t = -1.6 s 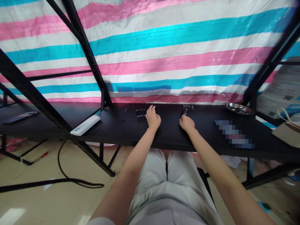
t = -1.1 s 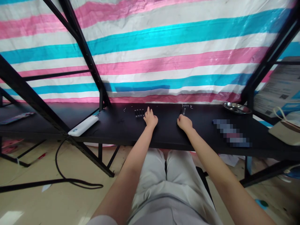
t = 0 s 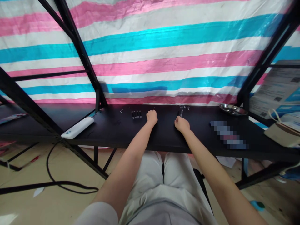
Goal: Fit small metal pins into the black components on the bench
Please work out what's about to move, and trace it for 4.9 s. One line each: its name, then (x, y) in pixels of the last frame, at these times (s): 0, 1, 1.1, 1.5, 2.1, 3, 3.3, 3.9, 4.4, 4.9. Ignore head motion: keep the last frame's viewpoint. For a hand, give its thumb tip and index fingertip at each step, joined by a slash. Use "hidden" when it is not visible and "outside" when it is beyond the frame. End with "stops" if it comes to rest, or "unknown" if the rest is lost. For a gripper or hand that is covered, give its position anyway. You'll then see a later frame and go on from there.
black cylindrical component with silver tip: hidden (165, 117) (165, 117) (165, 117) (164, 116) (166, 116) (166, 119) (180, 115) stops
left hand: (155, 115)/(154, 113) (163, 118)/(164, 115) (163, 118)/(163, 116) (161, 116)/(162, 117) (158, 115)/(159, 114) (159, 116)/(160, 114) (164, 121)/(167, 118) (160, 119)/(162, 115) stops
right hand: (176, 120)/(176, 121) (170, 117)/(168, 121) (169, 117)/(169, 121) (169, 117)/(168, 121) (169, 118)/(166, 117) (168, 119)/(167, 117) (165, 123)/(164, 122) (180, 117)/(181, 119) (178, 116)/(179, 117) (178, 117)/(179, 117)

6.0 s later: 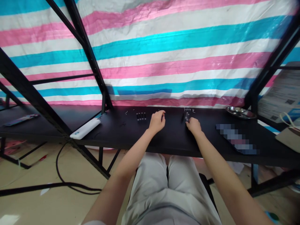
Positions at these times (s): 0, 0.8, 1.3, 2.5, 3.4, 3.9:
black cylindrical component with silver tip: (145, 116) (145, 116) (147, 115) (171, 121) stops
left hand: (162, 117)/(165, 113) (144, 116)/(147, 111) (147, 114)/(147, 114) (167, 122)/(169, 120) (166, 119)/(166, 123) (166, 118)/(165, 122)
right hand: (186, 122)/(188, 122) (183, 122)/(185, 125) (183, 122)/(185, 125) (172, 123)/(172, 122) stops

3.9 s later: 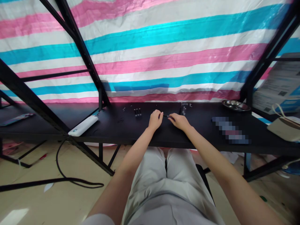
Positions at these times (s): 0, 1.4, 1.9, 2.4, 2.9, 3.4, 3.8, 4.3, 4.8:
black cylindrical component with silver tip: (166, 116) (169, 116) (181, 115) (180, 113) (180, 113) (180, 113) (184, 113) (184, 114) (182, 112)
left hand: (163, 113)/(162, 117) (165, 116)/(167, 113) (158, 114)/(159, 112) stops
right hand: (169, 119)/(169, 117) (170, 119)/(170, 118) (180, 117)/(182, 119) (180, 116)/(181, 118) (179, 116)/(181, 117) (179, 116)/(181, 117) (185, 117)/(185, 116) stops

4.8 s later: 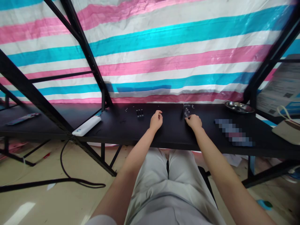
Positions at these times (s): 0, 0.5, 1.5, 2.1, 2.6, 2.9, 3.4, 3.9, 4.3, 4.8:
black cylindrical component with silver tip: (142, 113) (144, 112) (147, 109) (169, 115) (170, 116) stops
left hand: (160, 116)/(162, 113) (151, 105)/(153, 103) (148, 107)/(148, 109) (166, 115)/(166, 113) (167, 115)/(167, 115) (167, 116)/(167, 115) (165, 115)/(166, 118) (164, 114)/(165, 118) stops
right hand: (186, 119)/(188, 119) (186, 119)/(187, 121) (183, 116)/(184, 120) (174, 117)/(173, 117) (174, 118)/(174, 121) (174, 118)/(173, 120) (172, 119)/(172, 121) stops

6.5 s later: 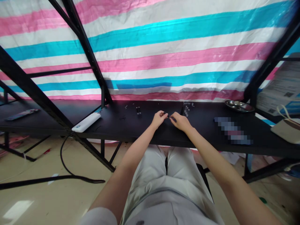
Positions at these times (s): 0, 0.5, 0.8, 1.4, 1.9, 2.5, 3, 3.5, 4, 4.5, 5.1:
black cylindrical component with silver tip: (169, 116) (172, 114) (173, 115) (178, 113) (184, 112) stops
left hand: (168, 114)/(166, 115) (166, 115)/(164, 114) (167, 116)/(165, 115) (168, 117)/(165, 116) (170, 116)/(168, 115) (179, 117)/(178, 116) (183, 117)/(181, 117) (183, 117)/(181, 117) (173, 110)/(170, 105) (144, 108)/(145, 102) (142, 111)/(142, 108)
right hand: (171, 119)/(171, 118) (174, 116)/(174, 116) (174, 118)/(174, 118) (178, 117)/(179, 116) (185, 114)/(186, 115) (186, 116)/(187, 116) (187, 117)/(188, 118) (187, 117)/(188, 118) (185, 113)/(190, 113) (186, 112)/(188, 113) (186, 112)/(188, 113)

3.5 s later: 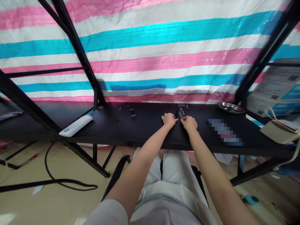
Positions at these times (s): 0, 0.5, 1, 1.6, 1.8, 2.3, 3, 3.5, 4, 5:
black cylindrical component with silver tip: (134, 112) (134, 112) (134, 112) (134, 113) (134, 112) (159, 109) (169, 117) (167, 117) (166, 117) (168, 115)
left hand: (178, 119)/(175, 119) (167, 113)/(165, 107) (138, 111)/(139, 105) (136, 113)/(137, 110) (136, 112)/(136, 111) (157, 106)/(158, 107) (167, 116)/(168, 116) (166, 115)/(166, 117) (165, 113)/(164, 117) (165, 114)/(164, 116)
right hand: (181, 120)/(182, 121) (180, 116)/(185, 116) (181, 114)/(182, 116) (180, 114)/(182, 116) (180, 114)/(182, 116) (179, 114)/(180, 116) (170, 118)/(171, 120) (169, 118)/(171, 120) (168, 118)/(171, 120) (171, 117)/(172, 117)

